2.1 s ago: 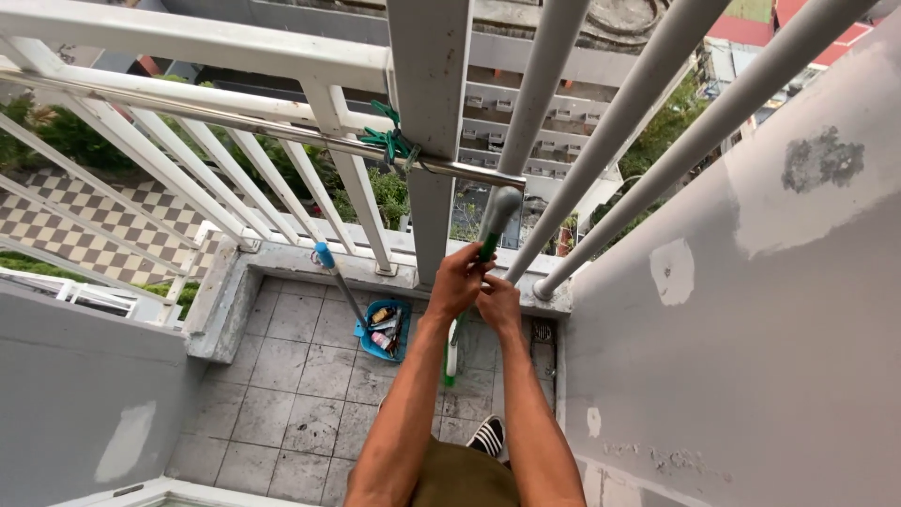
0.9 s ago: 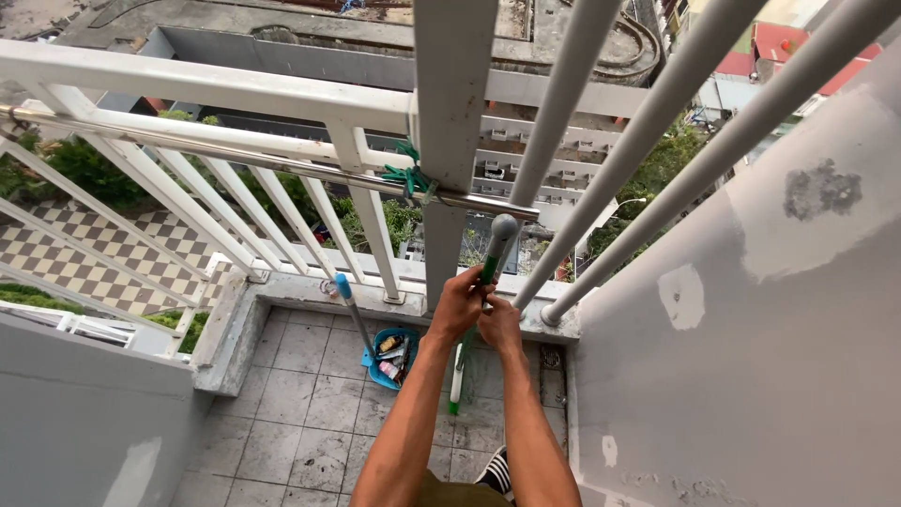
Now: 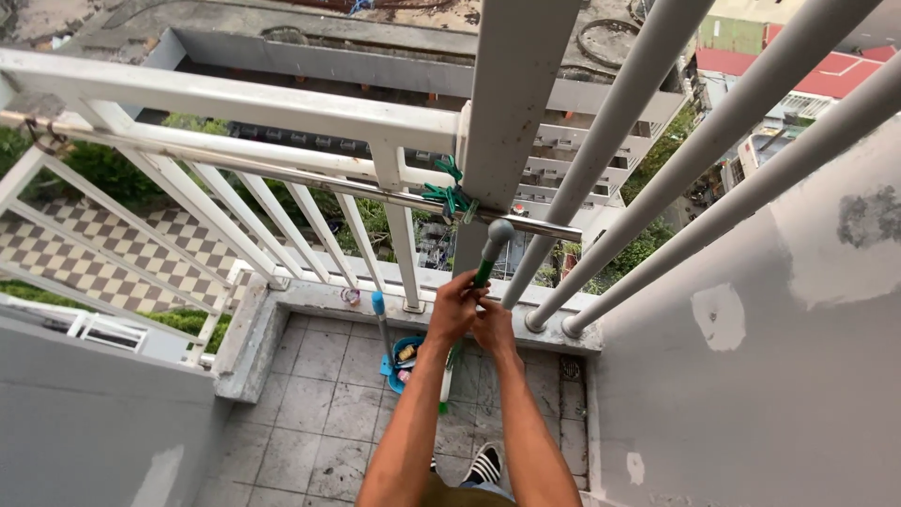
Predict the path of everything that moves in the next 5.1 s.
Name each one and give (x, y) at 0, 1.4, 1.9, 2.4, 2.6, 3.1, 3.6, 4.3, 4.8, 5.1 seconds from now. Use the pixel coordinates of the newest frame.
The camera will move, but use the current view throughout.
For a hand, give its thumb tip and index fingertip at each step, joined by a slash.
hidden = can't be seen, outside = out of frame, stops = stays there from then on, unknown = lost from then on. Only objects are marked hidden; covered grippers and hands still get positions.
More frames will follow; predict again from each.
green long-handled broom: (462, 341) (443, 349) (449, 355) (431, 353) (429, 353) (442, 351) (432, 356) (431, 354) (436, 350) (425, 353)
left hand: (479, 292)/(485, 272) (467, 289)/(472, 275) (461, 298)/(468, 281) (449, 295)/(456, 278) (447, 298)/(456, 278) (453, 301)/(458, 284) (449, 300)/(456, 279) (445, 297)/(451, 277) stops
right hand: (469, 312)/(469, 300) (459, 312)/(460, 304) (459, 315)/(462, 306) (444, 316)/(445, 306) (446, 315)/(446, 306) (450, 317)/(450, 308) (448, 319)/(445, 308) stops

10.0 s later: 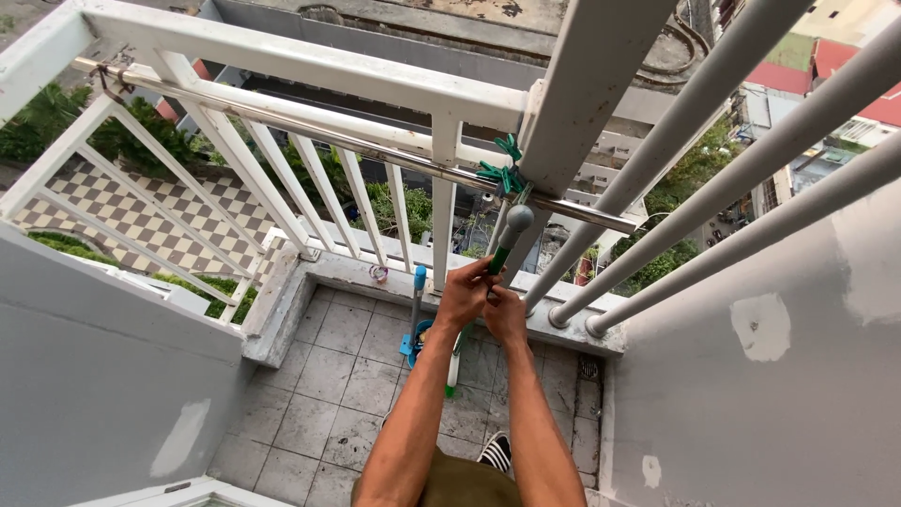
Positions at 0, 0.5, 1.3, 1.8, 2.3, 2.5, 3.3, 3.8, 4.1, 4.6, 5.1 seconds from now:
green long-handled broom: (470, 330) (466, 314) (448, 312) (452, 312) (441, 303) (426, 299) (402, 299) (408, 315) (415, 314) (419, 326) (437, 324)
blue long-handled dustpan with trash: (420, 344) (429, 350) (416, 346) (425, 346) (405, 341) (387, 336) (368, 339) stops
left hand: (492, 278)/(499, 255) (428, 283)/(416, 259) (432, 296)/(425, 285) (431, 296)/(426, 283) (411, 288)/(406, 275) (393, 283)/(388, 269) (379, 276)/(369, 251) (432, 269)/(430, 239) (433, 255)/(437, 241) (431, 276)/(437, 252) (440, 281)/(449, 266)
right hand: (483, 298)/(482, 292) (465, 294)/(474, 286) (444, 293)/(457, 286) (450, 290)/(460, 285) (440, 278)/(453, 276) (425, 271)/(436, 269) (406, 271)/(417, 271) (421, 281)/(434, 273) (427, 276)/(432, 264) (427, 291)/(435, 281) (441, 295)/(443, 282)

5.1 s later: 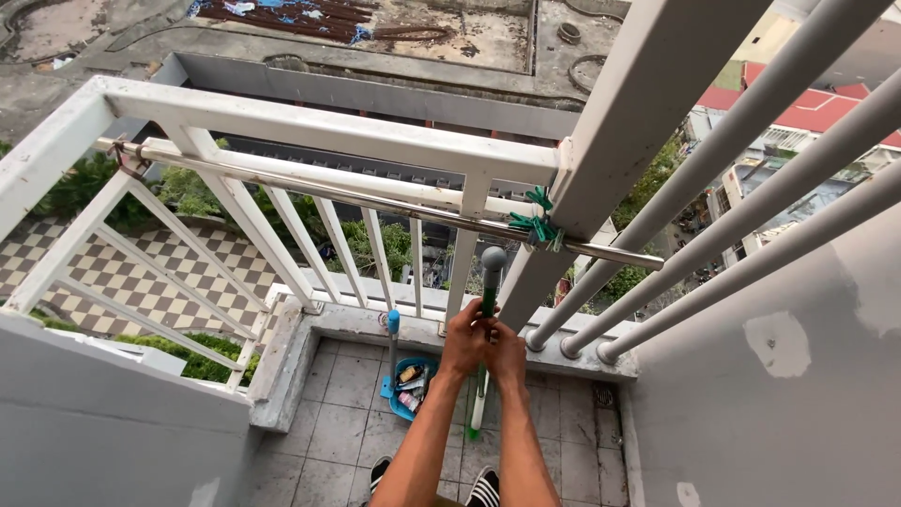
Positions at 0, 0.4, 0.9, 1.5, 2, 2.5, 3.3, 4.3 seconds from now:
green long-handled broom: (484, 363) (482, 365) (462, 363) (467, 363) (470, 363) (460, 365) (479, 358) (469, 359)
left hand: (485, 320)/(493, 305) (485, 314)/(491, 298) (470, 311)/(471, 296) (478, 310)/(488, 292) (473, 316)/(480, 300) (473, 314)/(481, 292) (481, 309)/(488, 293) (480, 307)/(488, 282)
right hand: (482, 333)/(481, 320) (479, 329)/(479, 314) (465, 329)/(460, 312) (476, 327)/(471, 313) (473, 331)/(468, 316) (472, 328)/(467, 315) (477, 325)/(475, 314) (478, 325)/(473, 310)

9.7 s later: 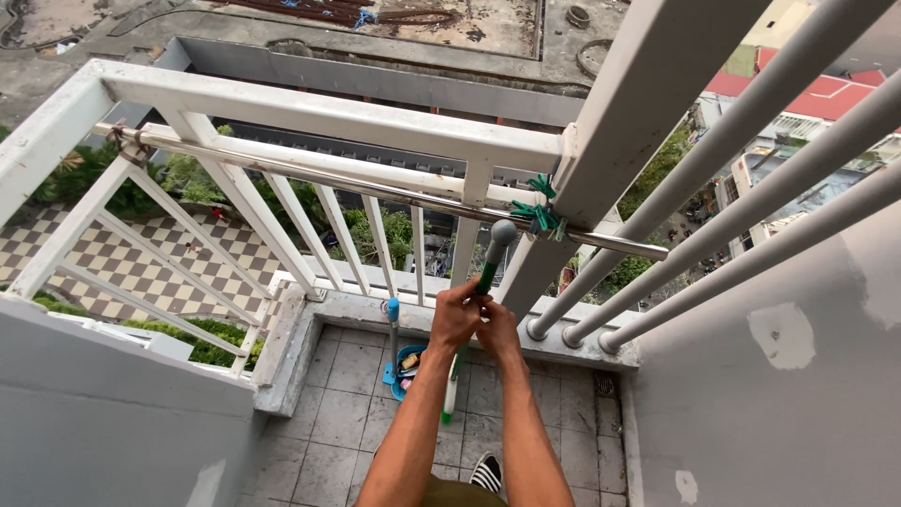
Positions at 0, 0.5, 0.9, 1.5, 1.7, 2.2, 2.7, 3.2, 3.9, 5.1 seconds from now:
left hand: (476, 299)/(488, 271) (478, 307)/(488, 291) (462, 303)/(472, 282) (478, 302)/(490, 276) (489, 305)/(501, 282) (480, 304)/(486, 285) (468, 301)/(479, 277) (483, 304)/(493, 278) (468, 303)/(478, 278) (481, 305)/(489, 289)

